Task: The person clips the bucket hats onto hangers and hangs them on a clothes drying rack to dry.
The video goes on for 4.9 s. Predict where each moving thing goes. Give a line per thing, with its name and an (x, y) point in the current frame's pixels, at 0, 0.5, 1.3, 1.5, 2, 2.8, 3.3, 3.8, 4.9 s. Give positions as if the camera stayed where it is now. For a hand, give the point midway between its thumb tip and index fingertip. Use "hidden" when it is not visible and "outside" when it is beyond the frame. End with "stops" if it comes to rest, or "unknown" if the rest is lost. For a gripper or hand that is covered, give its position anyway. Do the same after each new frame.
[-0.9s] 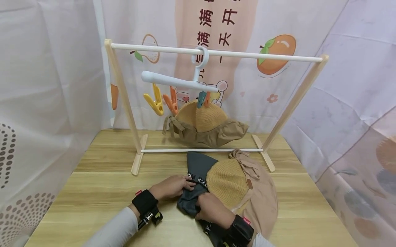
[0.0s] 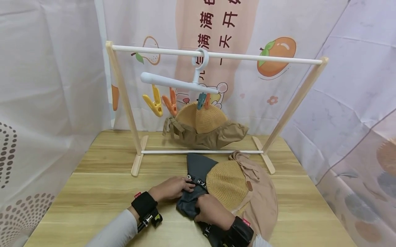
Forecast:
dark bucket hat with white lettering: (196, 193) (196, 193) (196, 193) (196, 193) (196, 193) (198, 193) (204, 193) (209, 191) (209, 188)
left hand: (190, 192) (190, 192) (190, 192) (190, 191) (190, 191) (191, 188) (193, 182) (199, 180) (196, 172)
right hand: (200, 221) (200, 221) (199, 221) (199, 220) (199, 220) (208, 216) (217, 206) (219, 198) (217, 193)

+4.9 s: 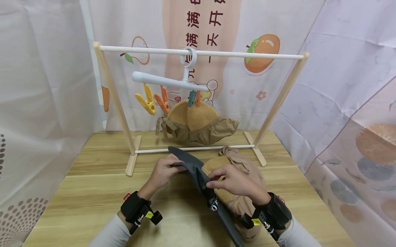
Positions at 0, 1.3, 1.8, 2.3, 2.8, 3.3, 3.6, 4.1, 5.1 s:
dark bucket hat with white lettering: (202, 183) (197, 175) (192, 173) (191, 169) (189, 164) (186, 158) (185, 157) (185, 159) (181, 168)
left hand: (189, 167) (185, 153) (184, 150) (181, 147) (179, 144) (177, 140) (176, 138) (176, 138) (179, 138)
right hand: (210, 186) (206, 168) (205, 162) (208, 159) (209, 154) (202, 144) (198, 144) (194, 147) (193, 151)

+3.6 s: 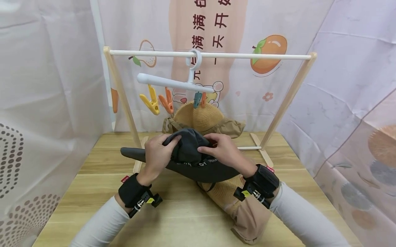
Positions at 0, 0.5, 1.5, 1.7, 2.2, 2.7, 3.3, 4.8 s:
dark bucket hat with white lettering: (190, 158) (189, 160) (186, 168) (186, 168) (185, 166) (185, 164) (187, 162) (191, 143)
left hand: (181, 139) (181, 139) (184, 138) (183, 139) (176, 136) (176, 132) (179, 128) (182, 113)
right hand: (203, 145) (199, 148) (198, 152) (198, 152) (197, 150) (197, 144) (199, 140) (201, 122)

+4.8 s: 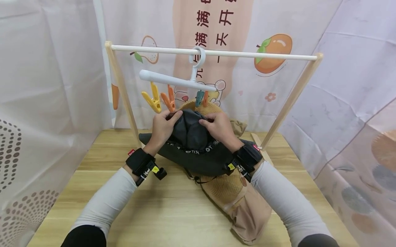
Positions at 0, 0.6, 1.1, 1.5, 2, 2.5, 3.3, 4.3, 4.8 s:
left hand: (184, 112) (183, 110) (188, 103) (197, 94) (204, 91) (205, 91) (205, 91) (201, 93) (200, 94)
right hand: (203, 121) (201, 117) (203, 121) (206, 123) (208, 123) (206, 124) (196, 117) (197, 113) (198, 112)

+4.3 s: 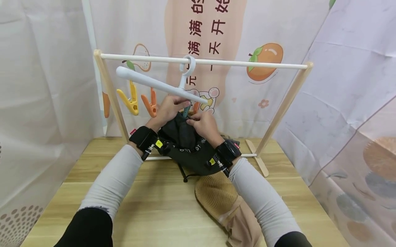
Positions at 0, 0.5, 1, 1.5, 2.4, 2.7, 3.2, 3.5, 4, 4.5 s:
dark bucket hat with white lettering: (188, 145) (189, 145) (188, 141) (186, 141) (185, 138) (185, 136) stops
left hand: (194, 101) (193, 102) (186, 106) (177, 119) (171, 121) (170, 118) (173, 121) (170, 119) (166, 124) (162, 129)
right hand: (190, 121) (191, 119) (198, 122) (207, 128) (211, 128) (212, 126) (211, 127) (212, 127) (214, 129) (213, 143)

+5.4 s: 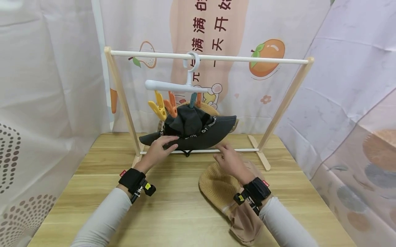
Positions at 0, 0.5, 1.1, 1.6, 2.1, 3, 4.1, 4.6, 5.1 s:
straw hat with pinkish-beige brim: (234, 198) (234, 198) (234, 198) (234, 198) (234, 198) (235, 187) (235, 186) stops
left hand: (181, 142) (186, 150) (188, 156) (195, 164) (199, 170) (207, 177) (210, 181) stops
right hand: (218, 151) (216, 160) (216, 166) (216, 174) (215, 181) (212, 194) (211, 198) (213, 196) (213, 194)

